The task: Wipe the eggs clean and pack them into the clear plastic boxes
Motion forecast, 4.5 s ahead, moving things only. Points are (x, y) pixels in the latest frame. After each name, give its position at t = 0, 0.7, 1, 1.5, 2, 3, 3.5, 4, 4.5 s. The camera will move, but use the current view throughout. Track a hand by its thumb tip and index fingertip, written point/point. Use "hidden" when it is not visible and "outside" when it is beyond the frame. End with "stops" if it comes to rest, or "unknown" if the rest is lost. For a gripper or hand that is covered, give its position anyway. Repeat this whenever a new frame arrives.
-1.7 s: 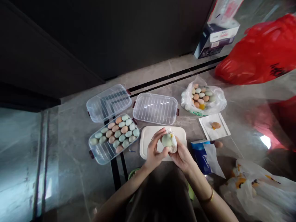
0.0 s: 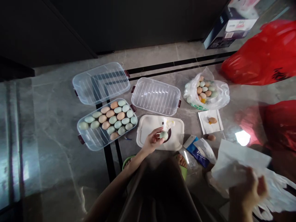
pale green egg: (164, 135) (155, 131) (155, 130) (165, 135) (170, 134) (171, 134) (166, 135) (167, 137) (165, 134)
large white tissue: (238, 165) (167, 126) (168, 127) (171, 130) (169, 132) (173, 129) (171, 128) (174, 131) (166, 130)
left hand: (164, 139)/(163, 131) (155, 134)/(155, 129) (155, 134)/(155, 127) (169, 142)/(167, 129) (160, 138)/(164, 127) (170, 142)/(167, 129) (166, 140)/(164, 130) (169, 145)/(171, 133) (165, 140)/(165, 127)
right hand: (248, 168)/(243, 165) (163, 125)/(166, 119) unknown

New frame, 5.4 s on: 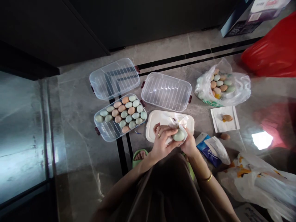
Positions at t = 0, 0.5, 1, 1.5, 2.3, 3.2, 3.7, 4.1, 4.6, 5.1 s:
pale green egg: (179, 135) (175, 130) (181, 138) (181, 136) (180, 132) (179, 136) (181, 132) (161, 129) (111, 128) (108, 125)
large white tissue: (180, 126) (183, 124) (177, 126) (181, 125) (181, 124) (180, 127) (192, 122) (167, 112) (113, 112) (128, 109)
left hand: (180, 140)/(177, 132) (175, 134)/(175, 124) (183, 142)/(182, 133) (171, 133)/(171, 116) (177, 140)/(174, 120) (172, 128)/(177, 120) (183, 139)/(183, 125) (163, 136)/(161, 122) (106, 134)/(112, 125) (110, 127)/(110, 121)
right hand: (180, 125)/(175, 125) (180, 125)/(179, 124) (174, 131)/(170, 130) (178, 125)/(175, 122) (180, 122)/(176, 123) (178, 128)/(176, 129) (188, 124)/(186, 124) (163, 118)/(164, 120) (109, 116)/(112, 116) (126, 108)/(127, 106)

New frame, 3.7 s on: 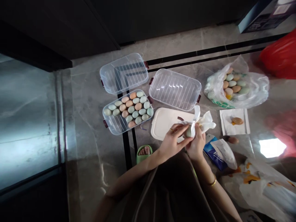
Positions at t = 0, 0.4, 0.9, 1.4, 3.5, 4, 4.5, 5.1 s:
pale green egg: (189, 131) (169, 127) (120, 122) (116, 119) (120, 118) stops
large white tissue: (201, 121) (176, 110) (121, 107) (136, 105) (204, 107) (203, 108) (204, 112) (201, 113)
left hand: (191, 138)/(191, 125) (170, 133)/(169, 120) (115, 127)/(119, 119) (117, 121)/(117, 115) (207, 108)/(206, 108) (204, 111)/(203, 110) (208, 114)/(205, 112) (203, 115)/(201, 114)
right hand: (196, 124)/(194, 123) (171, 116)/(172, 118) (117, 111)/(120, 110) (134, 104)/(135, 101) (226, 103)/(220, 102) (232, 88)/(233, 89) unknown

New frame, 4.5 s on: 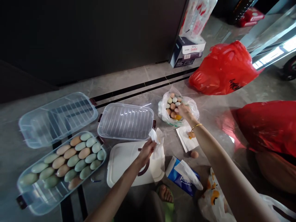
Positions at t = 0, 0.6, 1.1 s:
brown egg: hidden (181, 112) (190, 141)
left hand: (159, 143)/(159, 140) (156, 145)/(157, 142) (161, 148)/(162, 145)

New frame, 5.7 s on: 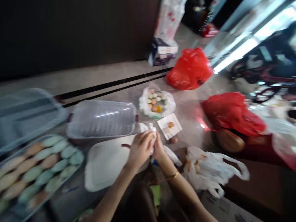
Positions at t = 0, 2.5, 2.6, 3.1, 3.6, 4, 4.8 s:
brown egg: hidden (157, 138) (157, 138) (152, 138) (153, 139) (152, 139) (149, 139)
large white tissue: (151, 133) (157, 132) (157, 132) (154, 134) (154, 135) (150, 138) (154, 137)
left hand: (151, 140)/(154, 133) (155, 147)/(156, 137) (155, 146)/(155, 135) (147, 137)/(153, 144) (153, 144)/(155, 136) (148, 137)/(152, 145) (150, 142)/(151, 134)

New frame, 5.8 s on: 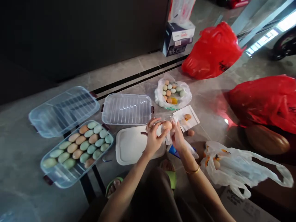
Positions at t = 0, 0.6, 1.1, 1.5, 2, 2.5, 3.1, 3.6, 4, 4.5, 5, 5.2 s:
brown egg: (167, 126) (172, 126) (167, 132) (172, 133) (146, 132) outside (53, 183) (53, 181) (52, 179) (51, 175) hidden hidden
large white tissue: (169, 128) (170, 129) (168, 137) (172, 139) (150, 125) (74, 163) (86, 166) (89, 165) (81, 171) (135, 125) hidden hidden
left hand: (167, 129)/(165, 123) (164, 128)/(159, 116) (167, 132)/(172, 124) (165, 131)/(169, 121) (151, 131)/(153, 125) (56, 176)/(47, 175) (80, 171)/(75, 167) (81, 167)/(71, 166) (64, 170)/(55, 165) (137, 124)/(140, 122) (162, 105)/(165, 100) (158, 106)/(158, 104)
right hand: (174, 121)/(171, 120) (176, 120)/(172, 121) (169, 125)/(164, 126) (182, 127)/(177, 127) (156, 121)/(154, 120) (68, 158)/(74, 159) (78, 166)/(81, 163) (81, 163)/(86, 161) (74, 160)/(81, 163) (148, 106)/(148, 106) (166, 92)/(167, 94) (165, 95)/(166, 94)

